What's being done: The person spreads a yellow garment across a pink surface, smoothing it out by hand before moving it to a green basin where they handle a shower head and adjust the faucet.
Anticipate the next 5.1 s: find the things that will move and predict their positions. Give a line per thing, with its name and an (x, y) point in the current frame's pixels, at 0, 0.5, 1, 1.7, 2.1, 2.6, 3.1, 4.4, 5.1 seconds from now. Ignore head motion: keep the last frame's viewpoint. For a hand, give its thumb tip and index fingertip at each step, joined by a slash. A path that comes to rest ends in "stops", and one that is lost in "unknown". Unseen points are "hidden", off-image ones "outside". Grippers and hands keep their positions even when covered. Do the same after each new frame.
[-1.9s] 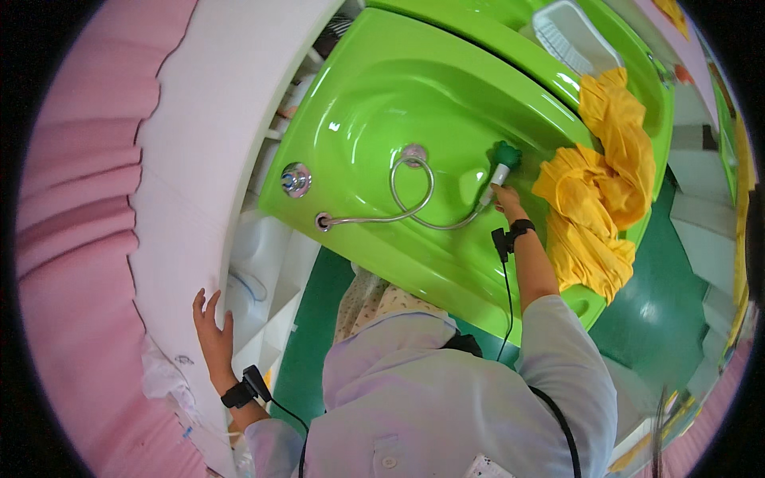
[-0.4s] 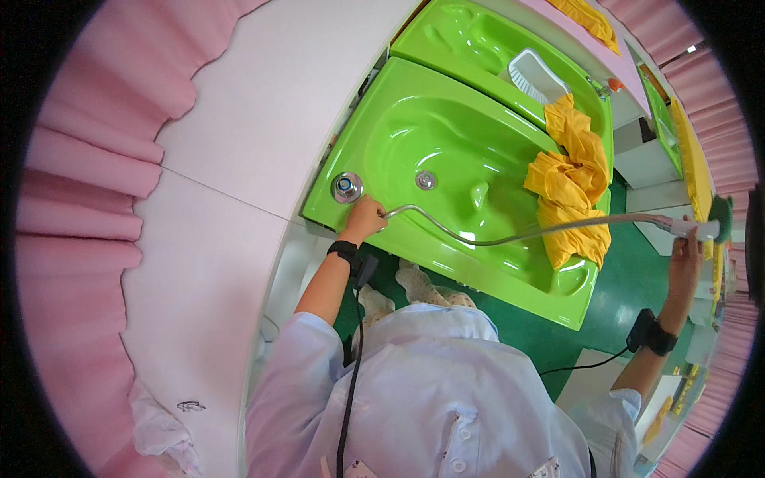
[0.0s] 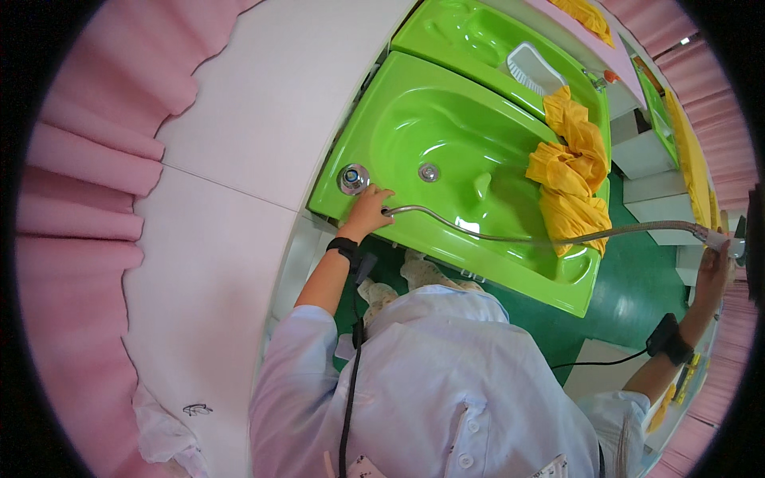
shower head with green frog top: (732, 246) (748, 273) (746, 280) (738, 273) (738, 231) (745, 268) (743, 230) (733, 143) (598, 79)
left hand: (392, 220)/(394, 196) (369, 222)/(369, 210) (417, 226)/(424, 205) (379, 217)/(376, 206) (389, 220)/(386, 204) (431, 209)/(430, 202) (385, 220)/(382, 205) (437, 185)/(440, 175) (372, 212)/(373, 189)

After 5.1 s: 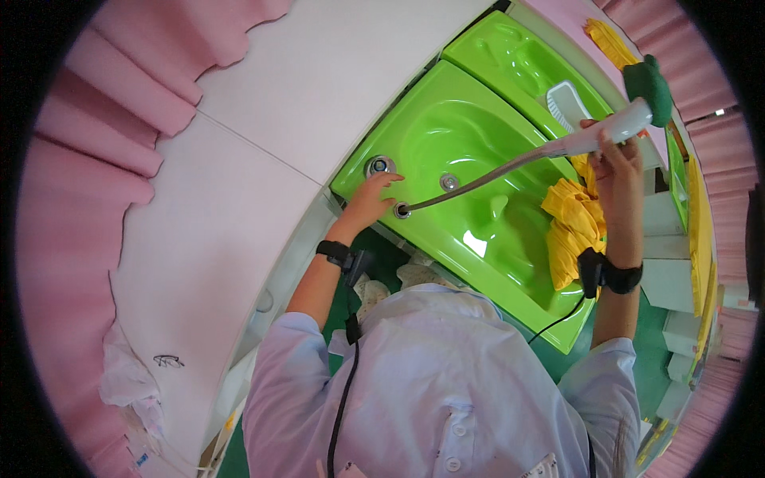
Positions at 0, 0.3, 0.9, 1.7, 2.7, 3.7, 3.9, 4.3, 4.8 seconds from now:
shower head with green frog top: (629, 118) (537, 115) (410, 163) (391, 189) (403, 205) stops
crumpled yellow cloth: (574, 228) (574, 228) (574, 228) (574, 228) (574, 228) (581, 250) (588, 256) (594, 271) (588, 253)
left hand: (395, 202)/(402, 181) (327, 223)/(328, 209) (302, 264)/(305, 256) (300, 271)/(304, 263) (436, 264)/(443, 259) (580, 291)/(584, 287) (603, 301)/(606, 298) (626, 307)/(628, 303) (642, 252)/(644, 248)
right hand: (603, 132)/(601, 121) (510, 140)/(511, 127) (410, 189)/(416, 185) (400, 212)/(403, 199) (555, 339)/(572, 331) (596, 408)/(605, 407) (606, 408)/(612, 408) (630, 388)/(635, 387) (663, 323)/(667, 319)

